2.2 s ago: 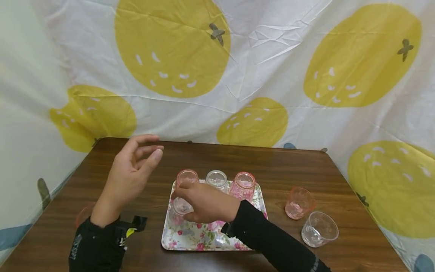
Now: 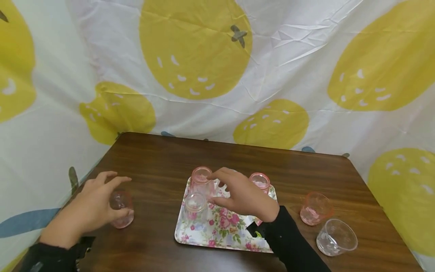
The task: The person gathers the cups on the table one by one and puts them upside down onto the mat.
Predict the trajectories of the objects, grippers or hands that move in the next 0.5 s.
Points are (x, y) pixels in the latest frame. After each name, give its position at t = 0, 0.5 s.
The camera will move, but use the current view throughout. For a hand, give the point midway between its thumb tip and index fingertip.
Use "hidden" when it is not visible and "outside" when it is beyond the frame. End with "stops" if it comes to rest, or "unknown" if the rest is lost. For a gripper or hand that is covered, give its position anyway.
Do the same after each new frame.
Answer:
right hand: (206, 186) (214, 182)

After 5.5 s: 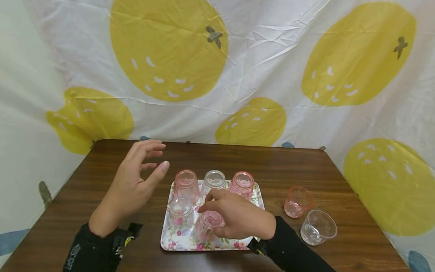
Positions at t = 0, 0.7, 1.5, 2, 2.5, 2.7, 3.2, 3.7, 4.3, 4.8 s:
pink plastic cup: (298, 202) (298, 202) (298, 202) (298, 202) (298, 202) (298, 202) (298, 201) (298, 201) (296, 177) (287, 168)
left hand: (167, 153) (167, 154) (169, 155) (171, 157) (173, 157) stops
right hand: (204, 215) (202, 220) (201, 216) (230, 191) (268, 177) (278, 182) (284, 190) (282, 190) (282, 175) (281, 166)

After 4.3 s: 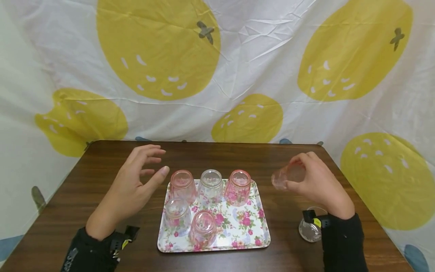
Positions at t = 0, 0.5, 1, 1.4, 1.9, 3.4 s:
pink plastic cup: (289, 176) (278, 168) (254, 170) (229, 181) (220, 188) hidden
left hand: (167, 159) (168, 159) (176, 163) (192, 175) (199, 181) unknown
right hand: (279, 172) (277, 164) (260, 166) (240, 176) (227, 184) unknown

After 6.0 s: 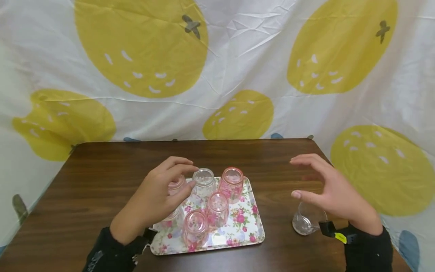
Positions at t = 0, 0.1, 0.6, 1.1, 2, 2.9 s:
clear plastic cup: (309, 218) (309, 218) (309, 218) (307, 216) (301, 199) (256, 185)

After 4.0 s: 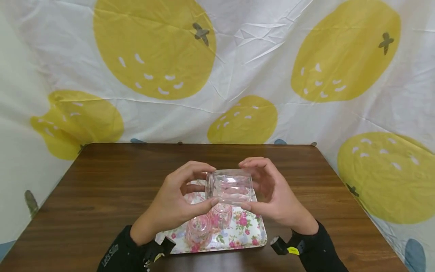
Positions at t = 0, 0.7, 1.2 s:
clear plastic cup: (230, 187) (234, 193) (246, 210)
left hand: (214, 183) (226, 188) (243, 203)
right hand: (239, 178) (279, 147) (287, 145)

